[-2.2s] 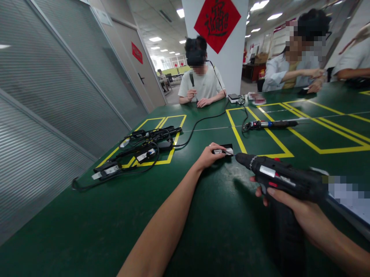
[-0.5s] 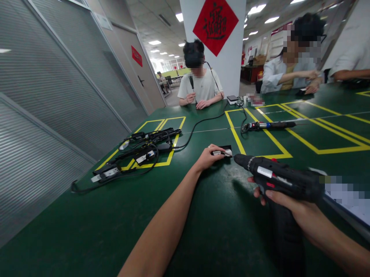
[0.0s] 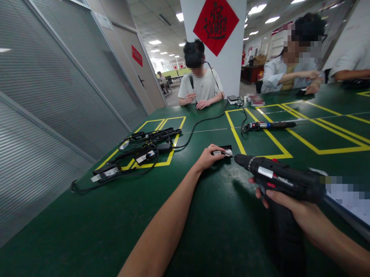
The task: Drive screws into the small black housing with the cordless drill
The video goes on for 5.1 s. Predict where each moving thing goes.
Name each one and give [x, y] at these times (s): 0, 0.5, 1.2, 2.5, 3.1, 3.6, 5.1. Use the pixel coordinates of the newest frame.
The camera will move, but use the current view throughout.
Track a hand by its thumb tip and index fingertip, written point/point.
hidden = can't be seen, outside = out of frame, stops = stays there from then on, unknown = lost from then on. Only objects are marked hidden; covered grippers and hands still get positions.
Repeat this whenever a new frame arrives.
right hand: [267, 188]/[259, 184] [267, 188]/[260, 188] [268, 187]/[260, 183] [266, 188]/[259, 176] [268, 187]/[260, 180] stops

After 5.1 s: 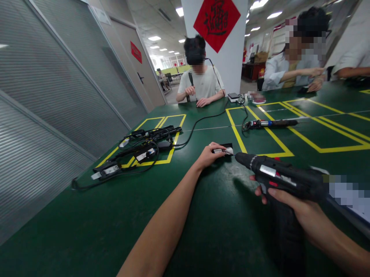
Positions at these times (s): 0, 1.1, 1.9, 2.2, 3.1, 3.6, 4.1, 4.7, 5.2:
right hand: [270, 187]/[260, 180] [271, 193]/[263, 192] [271, 192]/[263, 189] [270, 194]/[263, 190] [269, 193]/[260, 178] [269, 192]/[261, 176] [269, 192]/[261, 175] [270, 192]/[262, 187] [272, 193]/[263, 183]

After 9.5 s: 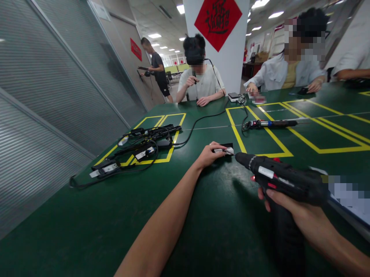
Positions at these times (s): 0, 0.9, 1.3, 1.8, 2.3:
black cordless drill: [283, 184] [285, 184] [284, 184] [283, 183] [275, 187]
right hand: [269, 187]/[261, 184] [269, 187]/[261, 182] [269, 187]/[259, 180] [267, 188]/[259, 181] [260, 193]/[257, 198]

